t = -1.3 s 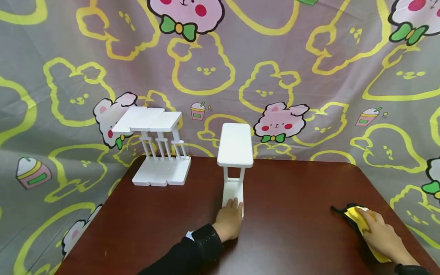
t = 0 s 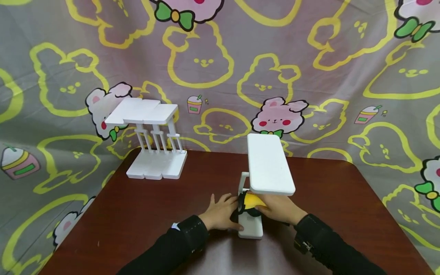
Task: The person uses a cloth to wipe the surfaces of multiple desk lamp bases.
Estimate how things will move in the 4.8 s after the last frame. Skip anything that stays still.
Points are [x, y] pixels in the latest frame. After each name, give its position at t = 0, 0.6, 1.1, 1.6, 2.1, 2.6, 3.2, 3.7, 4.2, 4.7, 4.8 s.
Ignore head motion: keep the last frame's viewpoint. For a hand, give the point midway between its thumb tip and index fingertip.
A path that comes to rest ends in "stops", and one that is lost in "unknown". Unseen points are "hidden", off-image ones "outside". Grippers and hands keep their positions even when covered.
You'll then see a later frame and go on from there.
yellow and black cloth: [253, 203] [255, 229] [244, 210] [251, 205] [259, 237] [278, 217] [269, 238] [260, 205] [265, 240] [239, 210] [239, 210]
right hand: [249, 201] [250, 227] [242, 209] [249, 204] [256, 233] [268, 198] [266, 234] [260, 206] [264, 236] [237, 208] [238, 208]

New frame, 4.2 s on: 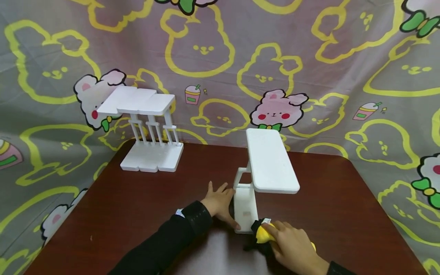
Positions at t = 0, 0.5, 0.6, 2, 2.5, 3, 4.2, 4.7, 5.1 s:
yellow and black cloth: [264, 235] [238, 205] [238, 205] [251, 207] [254, 226] [255, 203] [266, 208] [266, 213] [263, 208]
right hand: [262, 231] [236, 202] [236, 203] [248, 203] [250, 221] [257, 202] [263, 205] [264, 211] [261, 205]

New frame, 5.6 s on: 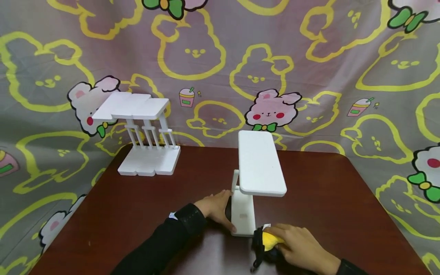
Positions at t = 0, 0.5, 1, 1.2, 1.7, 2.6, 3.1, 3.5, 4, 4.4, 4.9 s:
yellow and black cloth: [269, 244] [304, 238] [317, 239] [316, 240] [293, 231] [300, 229] [299, 230] [299, 231] [248, 215] [242, 230] [242, 222]
large cream-white folding desk lamp: [249, 186] [274, 167] [299, 150] [300, 149] [297, 145] stops
white folding desk lamp: [165, 131] [165, 131] [165, 131] [165, 131] [174, 139] [192, 156] [221, 194] [239, 200] stops
left hand: [231, 210] [252, 196] [271, 181] [271, 179] unknown
right hand: [265, 238] [301, 238] [310, 238] [309, 240] [288, 230] [296, 228] [294, 229] [294, 229] [247, 214] [240, 227] [239, 218]

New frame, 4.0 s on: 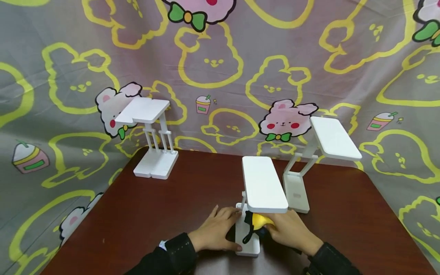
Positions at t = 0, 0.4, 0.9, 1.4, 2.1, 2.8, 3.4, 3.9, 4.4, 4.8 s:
yellow and black cloth: [260, 222] [254, 238] [253, 229] [254, 244] [245, 238] [254, 223] [263, 235] [278, 235] [280, 260] [279, 233]
right hand: [258, 221] [251, 234] [251, 225] [251, 237] [245, 234] [254, 219] [263, 232] [261, 208] [266, 248] [264, 210]

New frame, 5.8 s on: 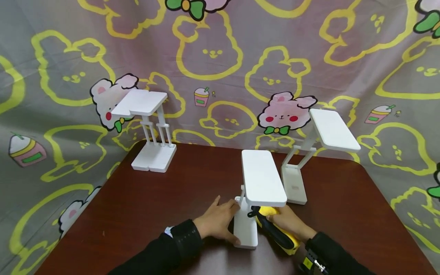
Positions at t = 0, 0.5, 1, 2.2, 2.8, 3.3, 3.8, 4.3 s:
yellow and black cloth: [274, 228] [262, 266] [245, 260] [261, 263] [248, 216] [251, 235] [250, 223] [270, 260]
white folding desk lamp: [252, 200] [250, 198] [251, 198] [250, 199] [249, 199] [249, 197] [247, 197] [252, 189]
left hand: [237, 224] [236, 223] [236, 223] [236, 223] [235, 223] [236, 224] [236, 224] [237, 215]
right hand: [262, 213] [253, 264] [233, 267] [250, 270] [247, 211] [251, 233] [249, 220] [261, 264]

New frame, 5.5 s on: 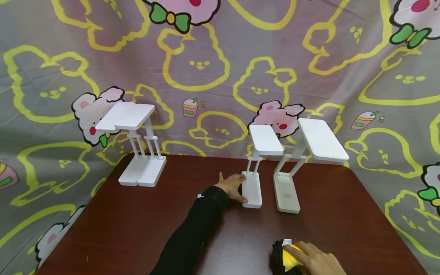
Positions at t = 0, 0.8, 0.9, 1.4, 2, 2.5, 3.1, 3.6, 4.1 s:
yellow and black cloth: [289, 258] [286, 256] [287, 257] [284, 258] [277, 256] [256, 239] [246, 255] [244, 237] [254, 262]
white folding desk lamp: [151, 138] [150, 139] [151, 140] [174, 165] [242, 222] [246, 221] [244, 220] [244, 219] [244, 216]
left hand: [244, 189] [151, 175] [153, 176] [172, 207] [237, 259] [232, 243] [230, 238] stops
right hand: [287, 257] [282, 257] [284, 256] [284, 256] [275, 254] [254, 238] [244, 254] [243, 233] [251, 257]

